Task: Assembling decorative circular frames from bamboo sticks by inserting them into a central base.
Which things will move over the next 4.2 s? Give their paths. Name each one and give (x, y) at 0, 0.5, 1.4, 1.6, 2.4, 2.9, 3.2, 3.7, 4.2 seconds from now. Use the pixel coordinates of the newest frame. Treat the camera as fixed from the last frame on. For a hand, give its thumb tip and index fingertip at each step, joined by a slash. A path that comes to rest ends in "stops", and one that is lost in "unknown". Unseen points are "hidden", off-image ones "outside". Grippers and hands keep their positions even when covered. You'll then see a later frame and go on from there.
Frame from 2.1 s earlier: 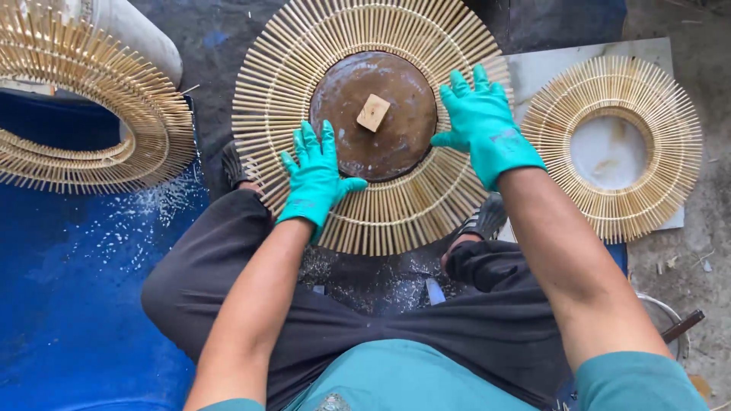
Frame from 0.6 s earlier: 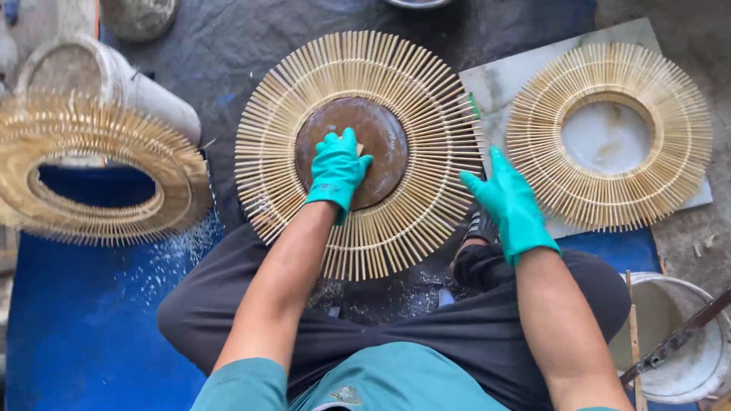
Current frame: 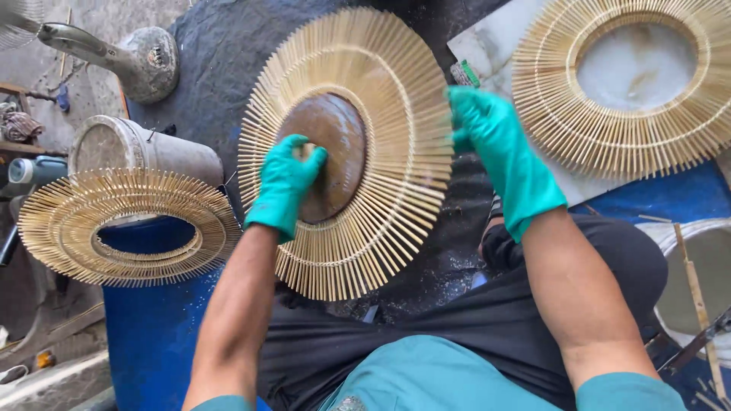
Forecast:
bamboo sunburst frame with brown wooden center disc: (331, 156) (162, 133) (355, 172) (363, 171) (341, 161) (333, 157) stops
long dark metal blade tool: (697, 344) (697, 344) (697, 344) (697, 344) outside outside outside (360, 339) (335, 222)
flat bamboo stick: (699, 308) (699, 308) (699, 308) (699, 308) (699, 308) (710, 293) outside (386, 295) (362, 215)
left hand: (321, 152)/(304, 142) (188, 160)/(193, 153) (249, 225)/(267, 215) (257, 226)/(276, 217) (342, 209)/(302, 178) (372, 210)/(337, 174) (358, 196)/(326, 168) (354, 244)/(360, 232) (344, 204)/(339, 190)
right hand: (451, 106)/(444, 102) (380, 124)/(367, 126) (451, 133)/(447, 131) (462, 130)/(460, 125) outside (699, 294)/(712, 301) outside (427, 240)/(452, 213) (398, 190)/(393, 164)

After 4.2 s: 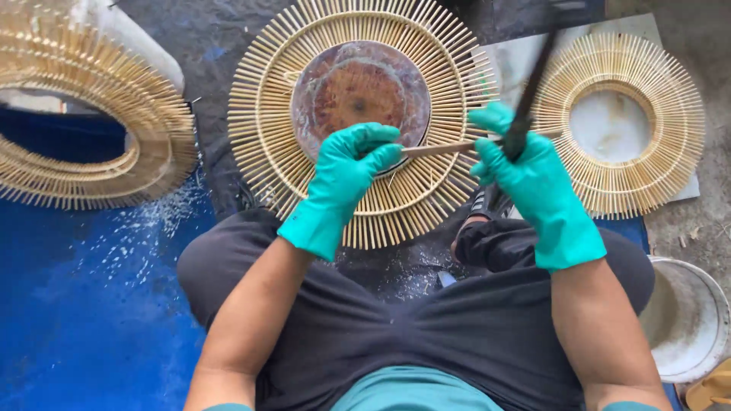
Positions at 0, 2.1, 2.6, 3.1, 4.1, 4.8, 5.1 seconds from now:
bamboo sunburst frame with brown wooden center disc: (361, 108) (360, 133) (355, 129) (360, 108) (358, 99) stops
long dark metal blade tool: (523, 114) hidden (484, 169) (502, 163) (524, 126) (544, 123) (522, 136)
flat bamboo stick: (471, 145) hidden (423, 177) (438, 172) (495, 140) (513, 131) (493, 152)
left hand: (393, 148)/(391, 131) (357, 145)/(336, 110) (362, 160)/(334, 109) (360, 161)/(337, 101) stops

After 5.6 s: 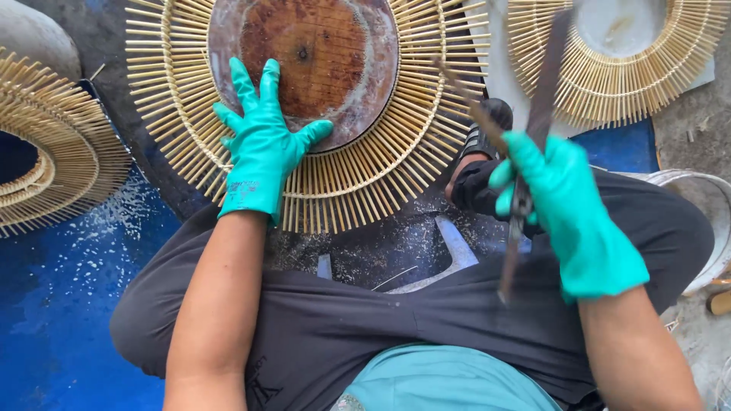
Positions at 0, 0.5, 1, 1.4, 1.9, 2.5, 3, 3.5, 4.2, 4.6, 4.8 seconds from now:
long dark metal blade tool: (530, 160) (458, 215) (478, 201) (600, 88) (526, 58) (548, 115) (594, 48) (527, 58) (557, 93) (463, 230) (473, 223)
flat bamboo stick: (485, 120) (425, 199) (451, 184) (545, 95) (496, 69) (439, 120) (518, 53) (494, 68) (518, 58) (428, 218) (441, 202)
left hand: (329, 134)/(271, 63) (331, 137)/(275, 67) (329, 135)/(274, 62) (312, 126)/(274, 68) (330, 124)/(262, 58) (328, 121)/(267, 59) (319, 121)/(274, 53) (327, 129)/(267, 52) (323, 117)/(269, 51) (337, 120)/(266, 57) (336, 117)/(267, 51)
right hand: (510, 139)/(502, 161) (447, 199)/(443, 181) (466, 184)/(454, 171) (546, 92)/(596, 42) (498, 64)/(515, 66) (474, 103)/(473, 100) (531, 53)/(535, 58) (494, 60)/(512, 63) (541, 51)/(547, 40) (464, 197)/(462, 173) (468, 193)/(461, 174)

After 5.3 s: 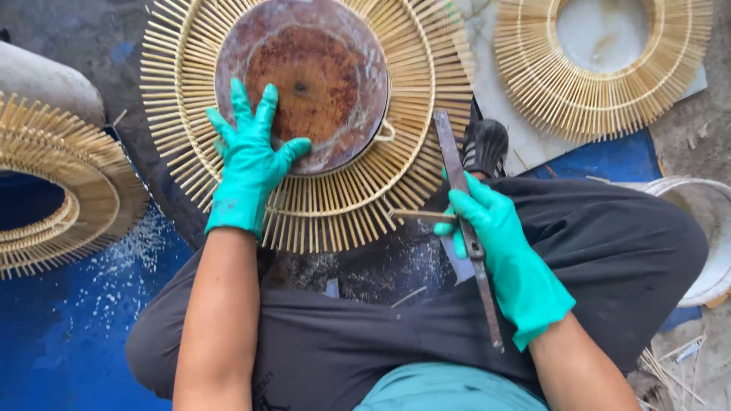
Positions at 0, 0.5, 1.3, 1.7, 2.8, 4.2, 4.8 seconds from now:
long dark metal blade tool: (467, 226) (488, 208) (505, 102) (523, 90) (505, 101) (560, 99) (508, 109)
flat bamboo stick: (436, 216) (449, 206) (478, 98) (497, 79) (481, 88) (514, 110) (479, 115)
left hand: (311, 147)/(272, 83) (302, 154)/(278, 100) (317, 163)/(279, 96) (299, 159)/(280, 102) (320, 165)/(270, 96) (328, 163)/(279, 96) (328, 160)/(274, 96)
right hand: (455, 189)/(450, 169) (476, 182)/(478, 160) (477, 99)/(499, 64) (494, 79)/(515, 70) (483, 87)/(494, 80) (516, 96)/(527, 101) (478, 107)/(492, 113)

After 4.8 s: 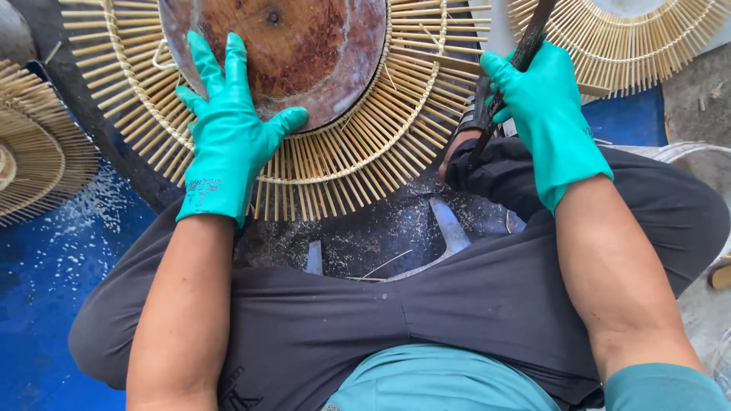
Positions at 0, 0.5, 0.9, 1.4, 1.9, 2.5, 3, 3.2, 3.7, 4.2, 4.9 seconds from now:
long dark metal blade tool: (521, 63) (504, 194) (489, 211) (485, 177) (544, 117) (522, 47) (545, 26) (519, 26) (588, 48) (571, 91) (537, 16)
flat bamboo stick: (485, 70) (466, 171) (453, 209) (451, 178) (473, 139) (489, 54) (515, 32) (491, 41) (499, 51) (460, 88) (492, 42)
left hand: (304, 120)/(231, 34) (315, 123)/(234, 41) (312, 123)/(236, 41) (308, 121)/(240, 38) (291, 130)/(244, 47) (303, 131)/(239, 46) (290, 124)/(231, 50) (299, 125)/(223, 45) (299, 121)/(222, 43) (305, 128)/(220, 47) (303, 117)/(224, 33)
right hand: (486, 59)/(501, 68) (492, 155)/(486, 134) (475, 171)/(466, 148) (476, 155)/(470, 128) (511, 128)/(530, 82) (488, 58)/outside (509, 28)/(538, 7) (488, 38)/(512, 10) (530, 32)/(544, 15) (473, 79)/(474, 69) (493, 29)/(513, 35)

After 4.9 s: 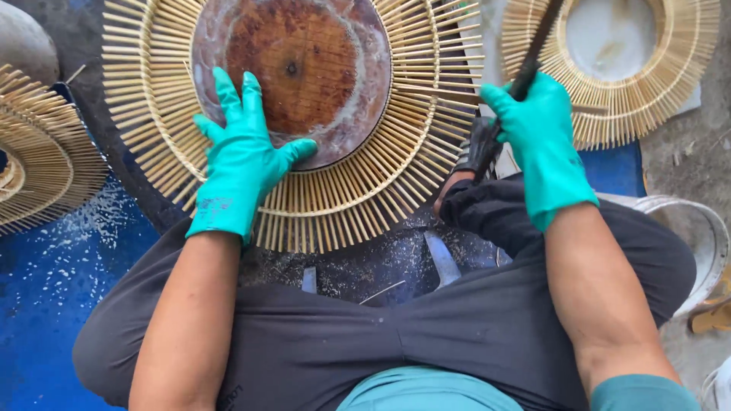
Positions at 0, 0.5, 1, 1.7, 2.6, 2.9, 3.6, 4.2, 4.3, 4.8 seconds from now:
long dark metal blade tool: (524, 80) (511, 81) (604, 96) (554, 193) (588, 151) (542, 104) (541, 92) (505, 96) (513, 93) (502, 91)
flat bamboo stick: (485, 98) (483, 96) (524, 105) (439, 173) (483, 153) (505, 122) (511, 101) (484, 106) (490, 107) (481, 104)
left hand: (313, 152)/(248, 75) (305, 152)/(245, 71) (302, 151)/(260, 80) (309, 154)/(258, 82) (311, 158)/(264, 87) (309, 157)/(262, 80) (289, 155)/(262, 85) (303, 158)/(251, 80) (298, 158)/(250, 79) (308, 159)/(248, 81)
right hand: (487, 87)/(504, 93) (478, 82)/(495, 91) (543, 89)/(542, 80) (480, 152)/(468, 150) (505, 133)/(502, 135) (502, 111)/(516, 124) (505, 91)/(516, 100) (476, 97)/(488, 101) (481, 96)/(496, 102) (472, 94)/(486, 100)

